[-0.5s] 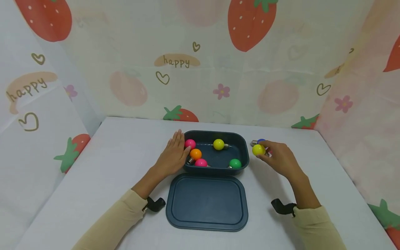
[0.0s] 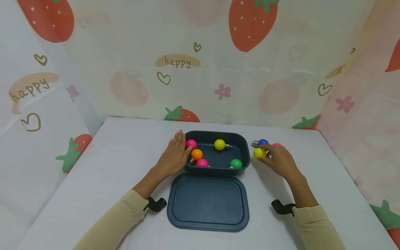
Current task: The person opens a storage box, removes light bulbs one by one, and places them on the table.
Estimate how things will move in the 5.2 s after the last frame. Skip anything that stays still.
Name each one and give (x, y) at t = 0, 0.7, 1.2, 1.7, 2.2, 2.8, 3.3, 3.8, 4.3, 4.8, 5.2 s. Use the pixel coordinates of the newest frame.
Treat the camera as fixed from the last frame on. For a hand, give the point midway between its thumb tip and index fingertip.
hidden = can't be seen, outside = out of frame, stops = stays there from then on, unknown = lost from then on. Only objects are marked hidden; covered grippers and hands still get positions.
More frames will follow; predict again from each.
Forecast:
right hand: (253, 152) (251, 154) (252, 154) (254, 148) (246, 149) (228, 152) (210, 154) (200, 157) (198, 159) (198, 160) (203, 155)

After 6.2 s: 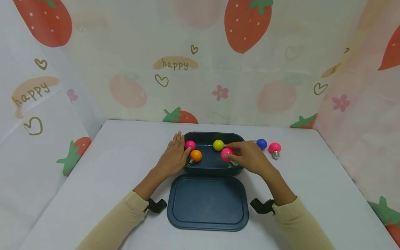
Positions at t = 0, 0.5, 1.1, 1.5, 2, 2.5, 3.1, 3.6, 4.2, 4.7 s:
pink light bulb: (227, 155) (239, 155) (254, 152) (265, 153) (271, 156) (273, 159) stops
right hand: (221, 151) (233, 152) (247, 148) (256, 149) (262, 151) (264, 155) (266, 156) (266, 156) (266, 150) (255, 146)

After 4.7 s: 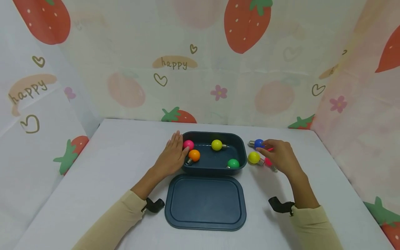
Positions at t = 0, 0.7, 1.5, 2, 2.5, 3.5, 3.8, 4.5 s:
orange light bulb: (194, 156) (194, 156) (194, 156) (194, 156) (192, 155) (203, 150) (209, 148) (222, 146)
right hand: (253, 146) (226, 149) (199, 147) (194, 149) (190, 152) (199, 147) (205, 145) (218, 143)

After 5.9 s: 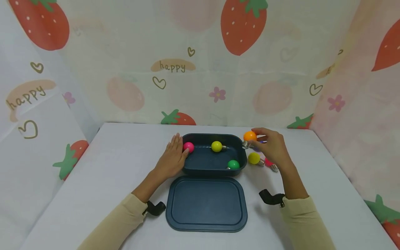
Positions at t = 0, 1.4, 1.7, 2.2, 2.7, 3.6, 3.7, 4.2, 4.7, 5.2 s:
orange light bulb: (249, 137) (280, 139) (286, 142) (288, 147) (287, 150) stops
right hand: (245, 135) (274, 136) (280, 139) (281, 144) (281, 147) (280, 148) (280, 147) (284, 142) (279, 134) (266, 131)

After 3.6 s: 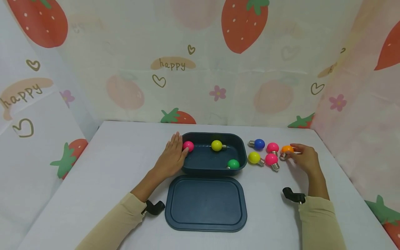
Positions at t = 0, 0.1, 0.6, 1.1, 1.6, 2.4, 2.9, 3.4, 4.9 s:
right hand: (280, 147) (281, 147) (285, 141) (280, 134) (267, 131) (247, 135) (235, 138) (223, 145) (195, 142)

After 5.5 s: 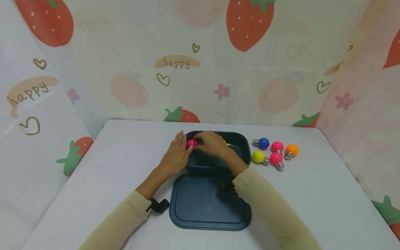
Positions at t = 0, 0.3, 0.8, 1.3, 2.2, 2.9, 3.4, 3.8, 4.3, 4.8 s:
pink light bulb: (192, 144) (192, 144) (191, 146) (194, 146) (201, 148) (211, 147) (223, 147) (236, 146) (252, 145) (268, 142)
right hand: (192, 142) (190, 142) (190, 144) (190, 145) (198, 145) (208, 145) (219, 144) (230, 144) (247, 143) (262, 140)

